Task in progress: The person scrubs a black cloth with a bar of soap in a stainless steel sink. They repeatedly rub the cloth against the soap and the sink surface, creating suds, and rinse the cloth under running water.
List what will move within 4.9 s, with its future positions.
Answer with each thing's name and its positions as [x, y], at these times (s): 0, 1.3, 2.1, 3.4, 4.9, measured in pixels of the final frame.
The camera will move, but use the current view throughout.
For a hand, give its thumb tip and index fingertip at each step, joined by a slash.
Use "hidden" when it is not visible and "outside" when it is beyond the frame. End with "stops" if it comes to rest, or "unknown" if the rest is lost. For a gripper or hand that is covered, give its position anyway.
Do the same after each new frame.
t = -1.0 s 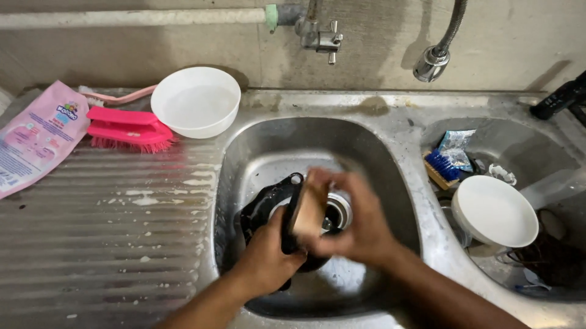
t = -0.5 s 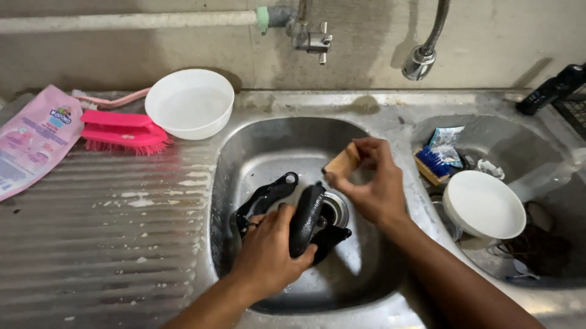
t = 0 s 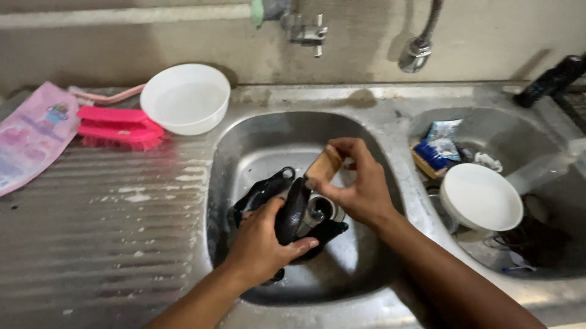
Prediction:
wooden-backed scrub brush: [323, 166] [324, 170] [321, 161] [290, 194] [341, 193]
glossy black curved piece: [292, 210] [297, 209] [289, 204] [283, 247] [299, 218]
left hand: [314, 243]/[290, 209] [313, 232]/[298, 212] [307, 231]/[306, 212] [234, 187]/[317, 199] [313, 240]/[288, 206]
right hand: [311, 183]/[330, 147] [317, 190]/[333, 151] [308, 177]/[335, 148] [279, 231]/[303, 181] [362, 100]/[409, 67]

